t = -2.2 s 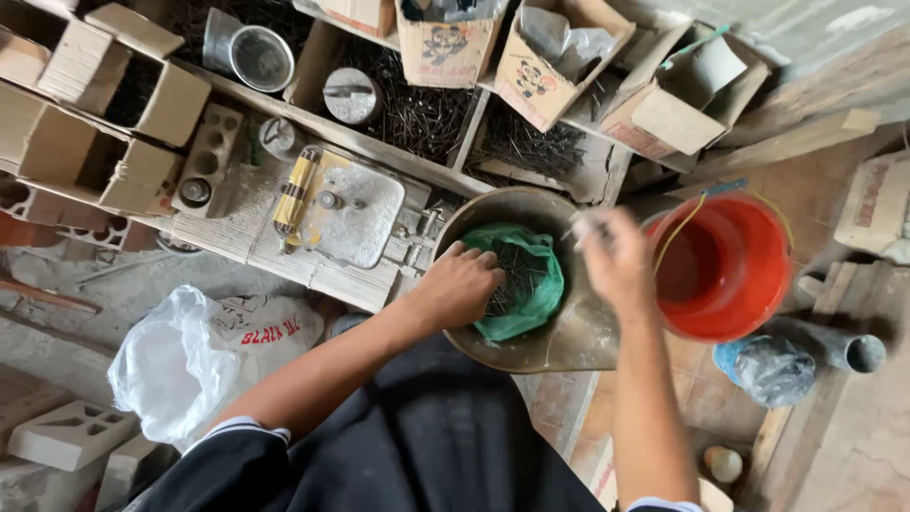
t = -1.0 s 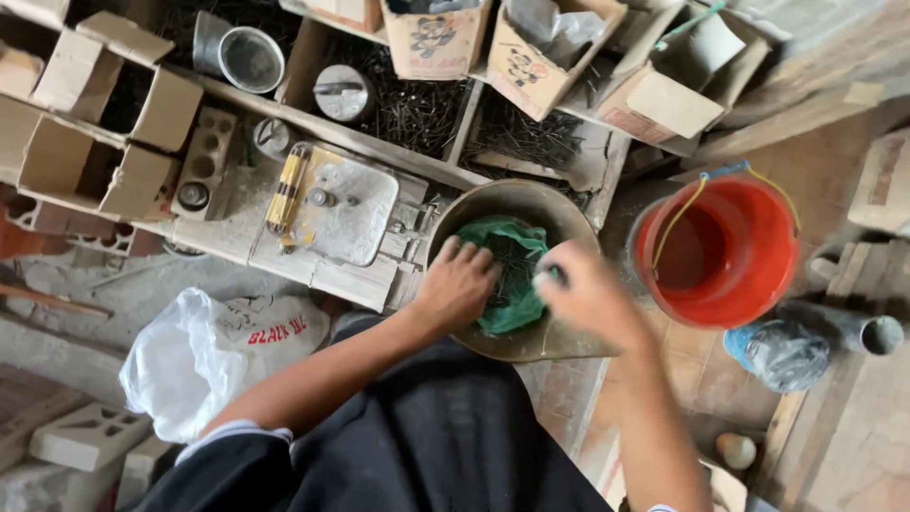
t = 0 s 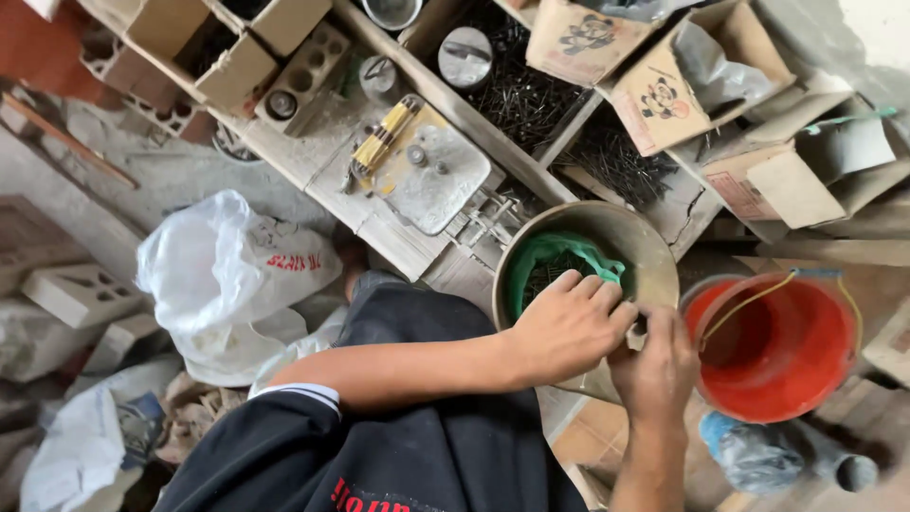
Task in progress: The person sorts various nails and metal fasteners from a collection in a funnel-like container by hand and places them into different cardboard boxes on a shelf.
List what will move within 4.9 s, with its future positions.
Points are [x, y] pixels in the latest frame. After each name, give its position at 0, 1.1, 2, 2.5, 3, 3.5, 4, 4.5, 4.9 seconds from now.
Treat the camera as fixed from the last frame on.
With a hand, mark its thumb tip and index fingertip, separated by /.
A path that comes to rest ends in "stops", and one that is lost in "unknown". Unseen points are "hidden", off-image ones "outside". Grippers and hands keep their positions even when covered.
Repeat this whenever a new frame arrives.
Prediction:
left hand: [616, 318]/[613, 320] [562, 285]/[564, 276] [544, 279]/[552, 267] [590, 238]/[598, 230] [588, 243]/[586, 241] [536, 272]/[533, 274] [537, 274]/[537, 269] [535, 272]/[536, 269] [534, 274]/[528, 277]
right hand: [624, 320]/[638, 312] [619, 274]/[626, 261] [721, 240]/[719, 227] [733, 234]/[746, 217] [556, 301]/[568, 297] [592, 309]/[594, 301] [723, 204]/[724, 197] [714, 193]/[718, 184] [724, 234]/[726, 222]

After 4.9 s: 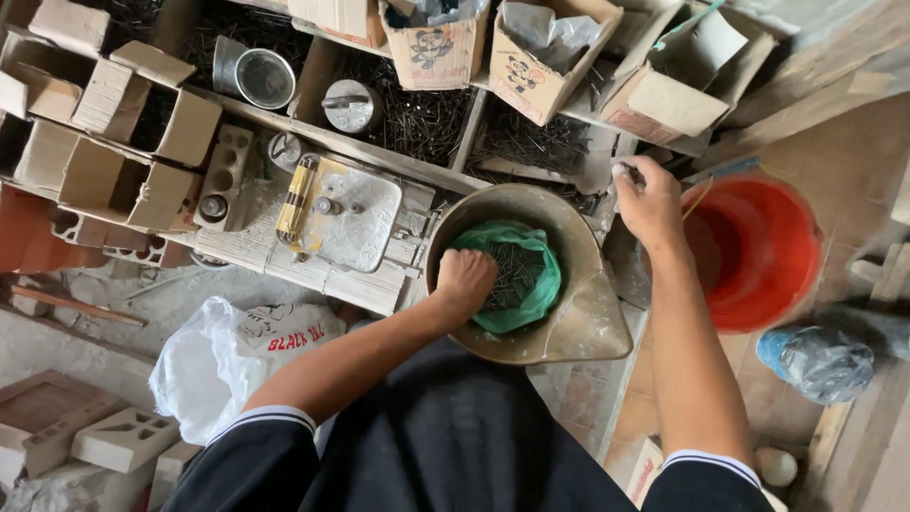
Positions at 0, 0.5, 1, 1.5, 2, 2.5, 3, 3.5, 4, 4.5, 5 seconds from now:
left hand: [479, 270]/[477, 275] [531, 166]/[522, 166] [512, 185]/[502, 178] [482, 269]/[481, 270] [478, 269]/[481, 261] [497, 258]/[496, 253] [497, 244]/[495, 232] [537, 138]/[533, 135] [501, 262]/[488, 267] [491, 264]/[484, 270] [495, 265]/[491, 262]
right hand: [618, 168]/[620, 157] [526, 271]/[523, 266] [497, 294]/[494, 278] [513, 297]/[514, 292] [514, 291]/[511, 277] [558, 247]/[561, 234] [607, 142]/[610, 138] [629, 155]/[642, 132] [505, 273]/[518, 240] [503, 283]/[510, 250] [503, 281]/[514, 245]

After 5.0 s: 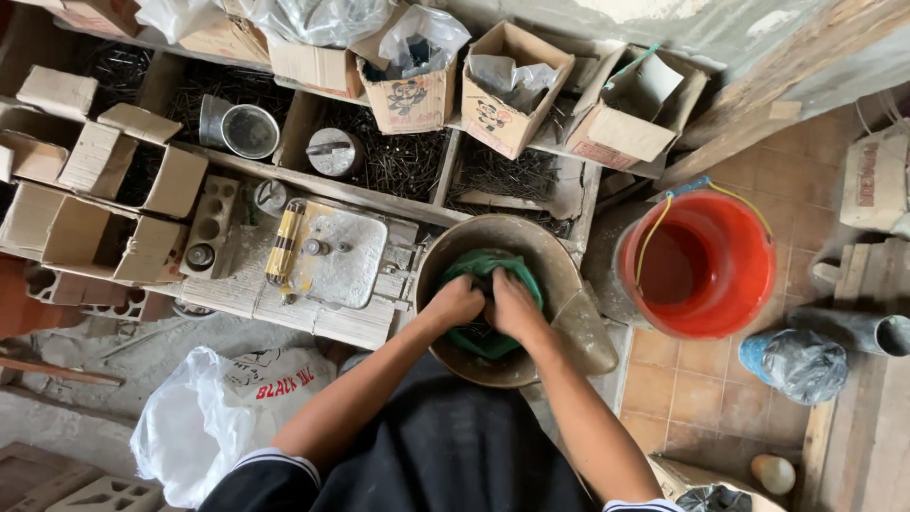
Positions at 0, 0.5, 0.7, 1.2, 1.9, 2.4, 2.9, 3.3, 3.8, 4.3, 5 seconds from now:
handful of steel nails: hidden hidden hidden [509, 298] [500, 295] [498, 301] [491, 294] [488, 296] [482, 232] hidden hidden
left hand: [481, 292]/[476, 289] [477, 291]/[481, 282] [479, 300]/[483, 290] [488, 287]/[504, 285] [483, 267]/[516, 261] [490, 273]/[520, 276] [481, 270]/[510, 267] [480, 271]/[509, 272] [480, 202]/[509, 200] [559, 182]/[575, 161] [479, 215]/[495, 210]
right hand: [490, 306]/[497, 271] [502, 322]/[500, 300] [504, 324]/[498, 302] [512, 305]/[509, 288] [516, 287]/[508, 277] [527, 291]/[516, 280] [559, 216]/[559, 201] [517, 294]/[517, 284] [559, 212]/[562, 190] [553, 173]/[538, 169] [566, 236]/[553, 229]

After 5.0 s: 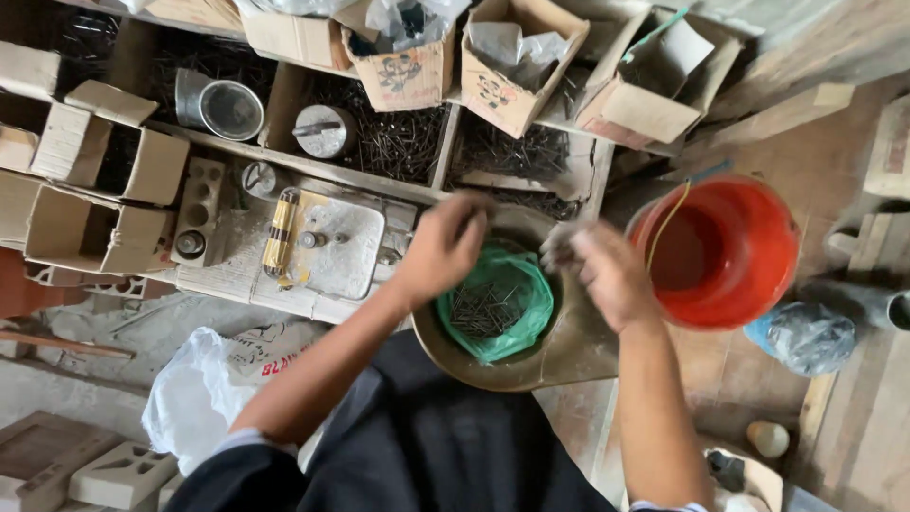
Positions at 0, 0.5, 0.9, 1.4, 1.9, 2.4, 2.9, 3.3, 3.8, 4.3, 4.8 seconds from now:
handful of steel nails: hidden hidden hidden hidden hidden [515, 296] [541, 286] [533, 294] [546, 281] [599, 232] hidden
left hand: [480, 213]/[498, 206] [468, 320]/[481, 288] [474, 299]/[480, 286] [476, 295]/[482, 281] [479, 309]/[481, 292] [498, 301]/[494, 284] [492, 276]/[497, 264] [510, 321]/[503, 278] [479, 313]/[489, 286] [500, 336]/[497, 299] [498, 356]/[496, 303]
right hand: [574, 234]/[560, 226] [510, 336]/[493, 288] [508, 326]/[492, 286] [508, 321]/[493, 283] [509, 322]/[497, 290] [511, 310]/[501, 281] [524, 292]/[528, 267] [526, 303]/[523, 277] [548, 280]/[552, 261] [600, 222]/[605, 215] [563, 138]/[587, 131]

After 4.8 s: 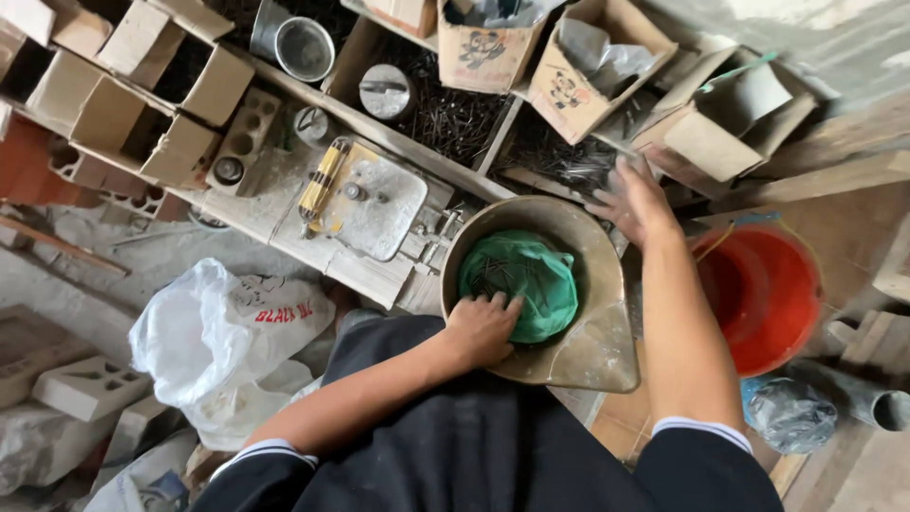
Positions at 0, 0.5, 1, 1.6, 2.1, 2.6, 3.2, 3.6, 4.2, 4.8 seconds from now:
green plastic bag: [518, 284] [523, 276] [561, 284] [653, 151] [608, 160] [613, 158] [613, 156] [638, 225] [563, 298] [506, 272]
left hand: [509, 350]/[518, 299] [508, 300]/[511, 292] [509, 298]/[521, 271] [588, 180]/[608, 187] [578, 146]/[557, 151] [587, 134]/[567, 151] [611, 146]/[600, 138] [571, 277]/[578, 276] [517, 331]/[517, 327] [519, 316]/[527, 299]
right hand: [621, 156]/[643, 157] [541, 343]/[537, 297] [610, 317]/[591, 291] [727, 137]/[725, 110] [645, 177]/[656, 179] [612, 170]/[612, 168] [662, 167]/[655, 159] [766, 298]/[717, 228] [549, 327]/[539, 313] [505, 322]/[504, 298]

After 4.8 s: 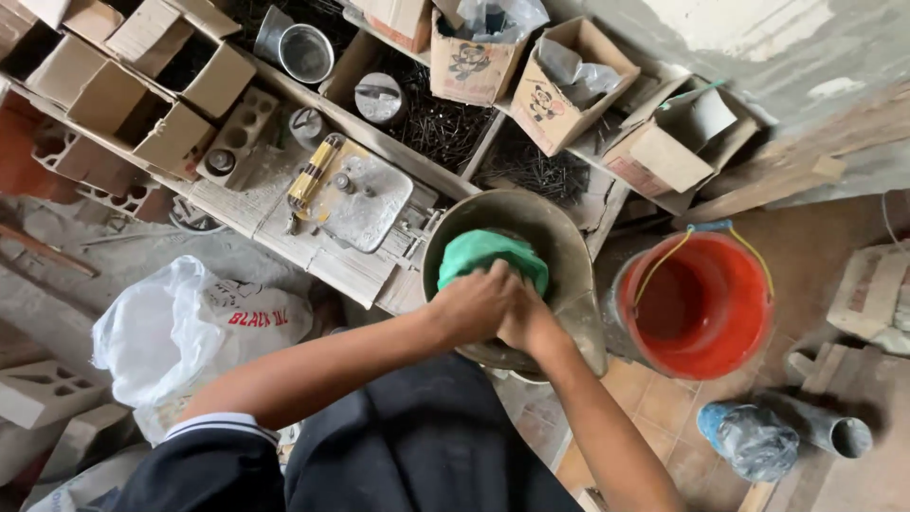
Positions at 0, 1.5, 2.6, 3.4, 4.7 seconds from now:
left hand: [502, 305]/[510, 290] [476, 284]/[490, 255] [481, 207]/[495, 179] [310, 203]/[344, 167] [454, 200]/[459, 166]
right hand: [488, 312]/[487, 291] [507, 321]/[508, 270] [512, 242]/[521, 200] [270, 183]/[298, 143] [455, 252]/[465, 203]

